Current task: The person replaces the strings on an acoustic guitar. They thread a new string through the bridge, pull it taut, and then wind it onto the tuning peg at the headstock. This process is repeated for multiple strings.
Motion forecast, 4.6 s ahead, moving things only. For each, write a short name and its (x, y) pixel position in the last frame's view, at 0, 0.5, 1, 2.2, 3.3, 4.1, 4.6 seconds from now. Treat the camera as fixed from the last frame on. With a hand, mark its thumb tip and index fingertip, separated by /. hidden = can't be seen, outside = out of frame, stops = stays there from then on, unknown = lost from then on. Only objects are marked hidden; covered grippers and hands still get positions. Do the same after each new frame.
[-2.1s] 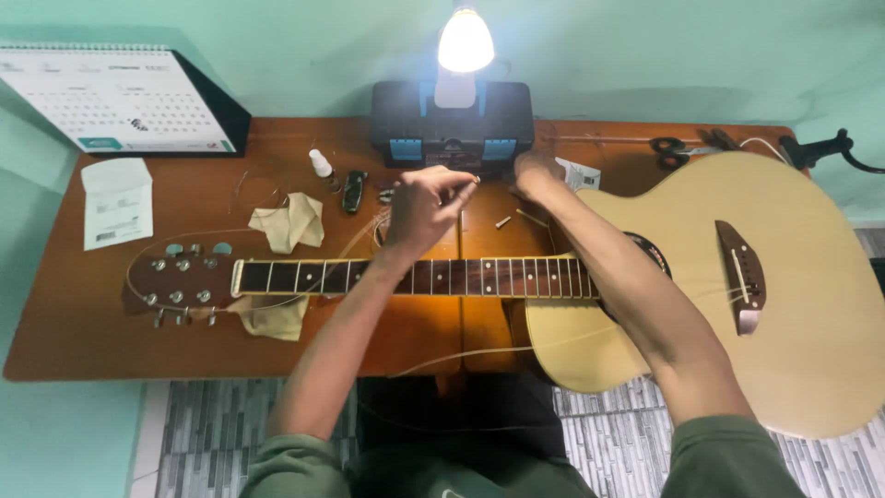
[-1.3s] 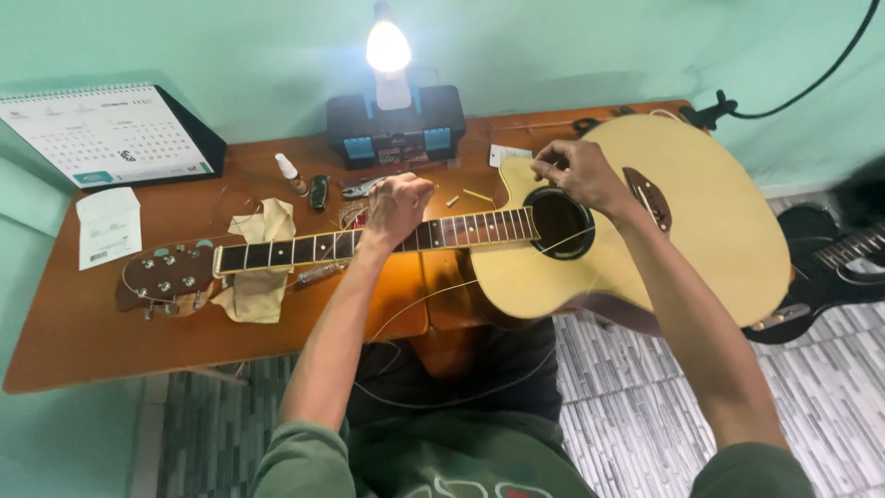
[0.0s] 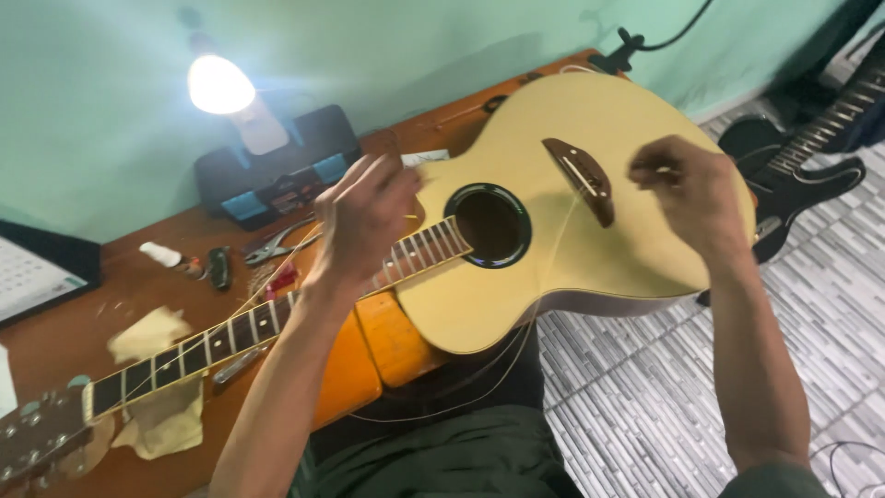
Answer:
bronze guitar string: (274, 274) (364, 232) (352, 207) (344, 217) (343, 217) (336, 218) (333, 220)
black bridge pin: (635, 176) (658, 206) (656, 204) (603, 153) (586, 173) (580, 171) (573, 171)
left hand: (403, 177)/(413, 185) (584, 171)/(583, 169) (585, 173)/(581, 177) (584, 184)/(585, 174) (574, 181)/(581, 183) (538, 195)/(574, 175) (549, 199)/(564, 190)
right hand: (665, 186)/(635, 166) (656, 209)/(661, 201) (653, 210)/(657, 203) (603, 154)/(604, 143) (600, 168)/(594, 174) (599, 174)/(596, 179) (593, 177)/(586, 182)

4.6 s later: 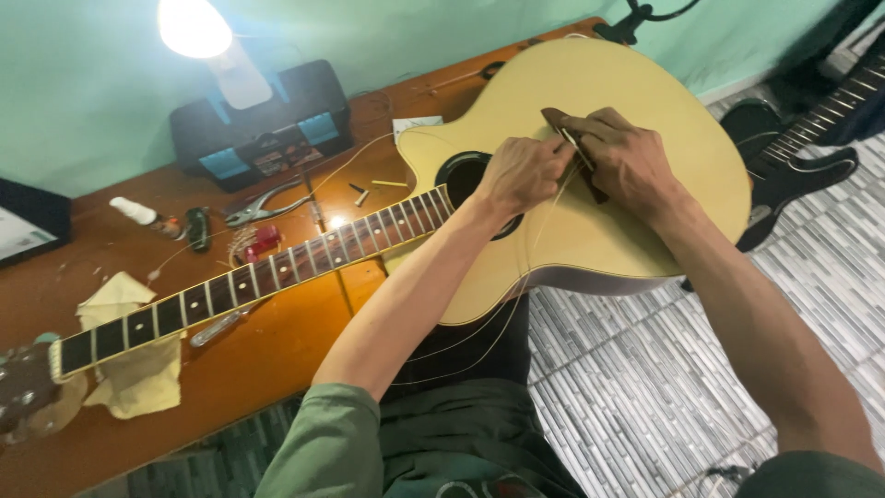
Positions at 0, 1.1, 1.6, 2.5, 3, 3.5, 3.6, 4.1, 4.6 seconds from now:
bronze guitar string: (321, 184) (331, 285) (373, 312) (423, 343) hidden hidden hidden hidden hidden
pair of bronze guitar strings: (495, 329) (495, 329) (495, 329) (495, 329) (495, 329) (476, 345) (469, 342) (403, 310) (357, 330)
left hand: (544, 169)/(561, 161) outside unknown
right hand: (591, 146)/(584, 152) (621, 143)/(597, 150) (616, 143)/(596, 157) (620, 145)/(592, 144) (609, 141)/(592, 154) (620, 149)/(599, 152) (620, 150)/(600, 153) (616, 141)/(591, 145) (620, 140)/(593, 148)

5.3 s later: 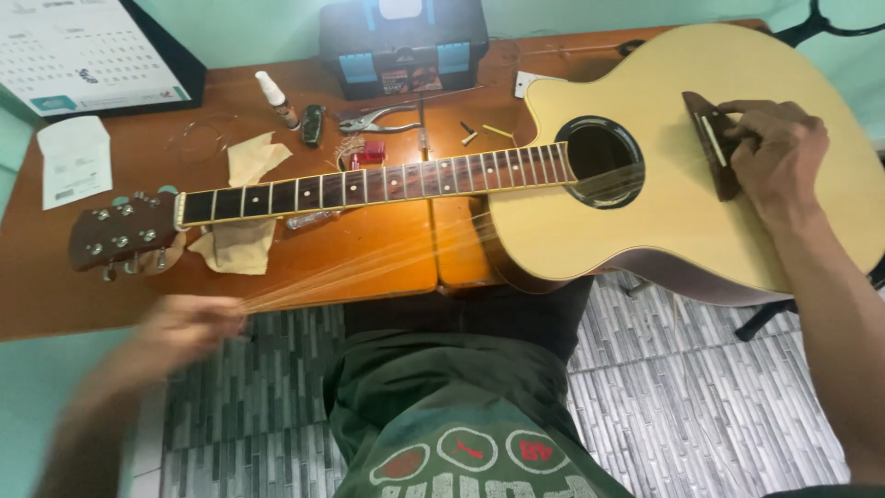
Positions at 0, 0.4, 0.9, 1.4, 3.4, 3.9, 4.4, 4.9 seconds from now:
bronze guitar string: (442, 238) (452, 247) (517, 163) stops
pair of bronze guitar strings: (442, 252) (452, 265) (465, 247) stops
coiled thin guitar string: (196, 142) (196, 142) (196, 142) (196, 142) (196, 142) (196, 142) (181, 124) (164, 105)
left hand: (223, 320)/(234, 317) (240, 354)/(253, 369) (286, 340)/(297, 335) (279, 264)/(276, 254) (474, 220)/(486, 201) (410, 240)/(424, 242) (221, 119)/(190, 109) (173, 91)/(177, 97)
right hand: (762, 136)/(730, 138) (762, 143)/(729, 136) (760, 142)/(727, 113) (749, 124)/(727, 115) unknown

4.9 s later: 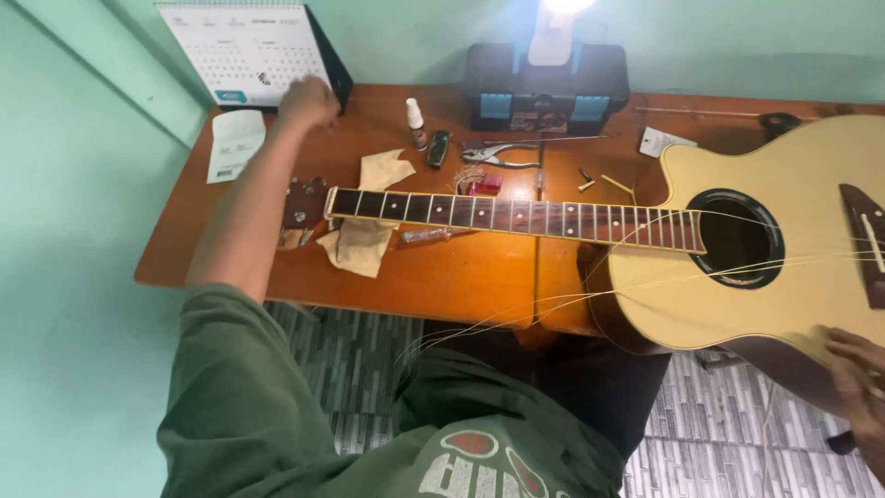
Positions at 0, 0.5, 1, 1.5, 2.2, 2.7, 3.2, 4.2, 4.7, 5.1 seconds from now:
coiled thin guitar string: (321, 118) (379, 108) (584, 235) (601, 296) (618, 324) (621, 331) (622, 325) (614, 299) (663, 265) (659, 265)
left hand: (332, 108)/(333, 113) (384, 79)/(403, 92) (583, 192)/(608, 218) (557, 277)/(587, 277) (547, 266)/(571, 264) (573, 298)/(602, 293) (577, 323)/(598, 319) (541, 308)/(577, 317) (540, 314)/(572, 327) (539, 315)/(570, 328)
right hand: (839, 380)/(822, 340) (817, 329)/(808, 314) (602, 245)/(623, 188) (624, 252)/(610, 242) (630, 262)/(619, 258) (616, 261)/(608, 260) (622, 275)/(623, 299) (683, 254)/(675, 299) (746, 251)/(734, 255) (750, 250)/(739, 254)

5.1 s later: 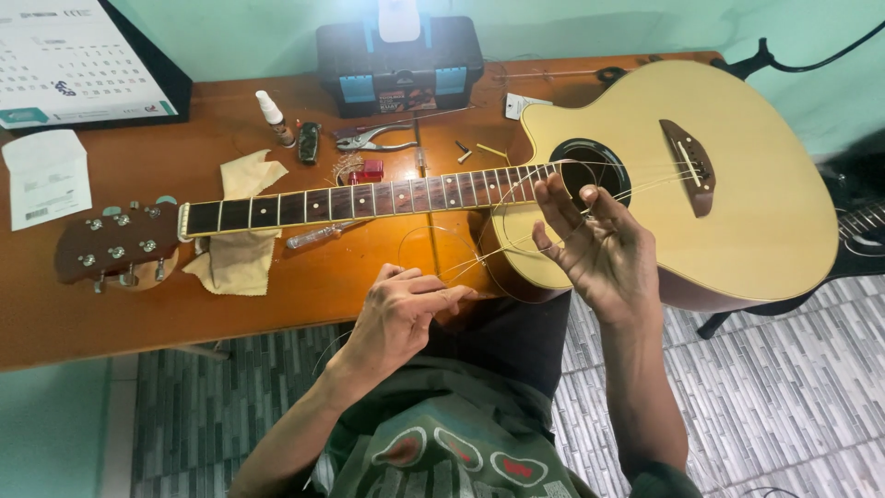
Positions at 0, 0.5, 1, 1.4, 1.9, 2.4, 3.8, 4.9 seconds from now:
coiled thin guitar string: (534, 221) (537, 225) (534, 226) (526, 225) (516, 230) (529, 239) (493, 278) (526, 287)
left hand: (437, 295)/(468, 300) (432, 298)/(465, 298) (429, 302)/(466, 303) (431, 306)/(467, 303) (426, 314)/(463, 303) (430, 307)/(466, 307) (469, 262)/(469, 224) (201, 77)/(193, 78)
right hand: (601, 192)/(593, 198) (603, 195)/(594, 201) (606, 195)/(598, 199) (595, 197)/(597, 202) (592, 196)/(593, 199) (608, 195)/(601, 182) (542, 257)/(509, 225) (574, 308)/(559, 310)

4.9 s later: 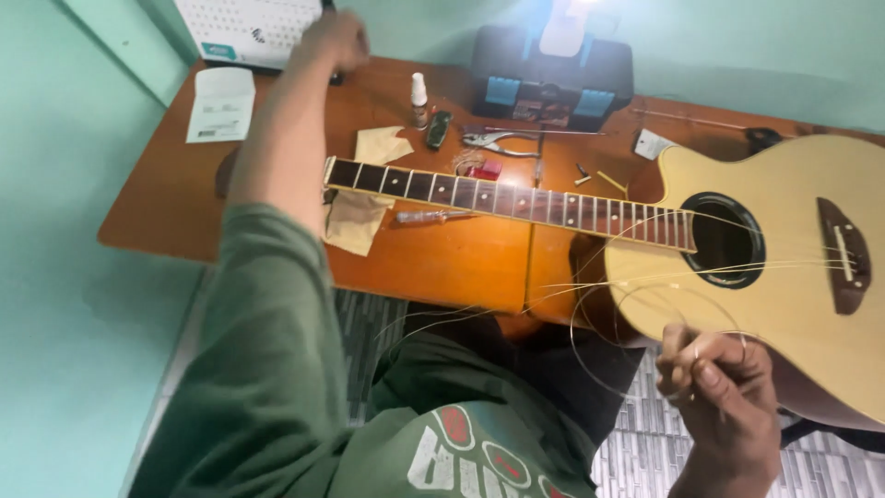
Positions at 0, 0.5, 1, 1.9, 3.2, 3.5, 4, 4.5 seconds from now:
coiled thin guitar string: (650, 335) (668, 339) (673, 336) (620, 337) (602, 340) (624, 345) (631, 342) (644, 348)
left hand: (369, 54)/(361, 53) (371, 99)/(359, 96) outside (567, 361)/(584, 313) (586, 382)/(613, 389) (552, 394)/(612, 422) (566, 401)/(609, 423) (607, 364)/(623, 332)
right hand: (701, 373)/(682, 370) (717, 376)/(700, 378) (722, 373)/(704, 372) (618, 349)/(611, 372) (600, 355)/(602, 340) (648, 338)/(633, 346) (660, 334)/(632, 342) (702, 327)/(680, 363)

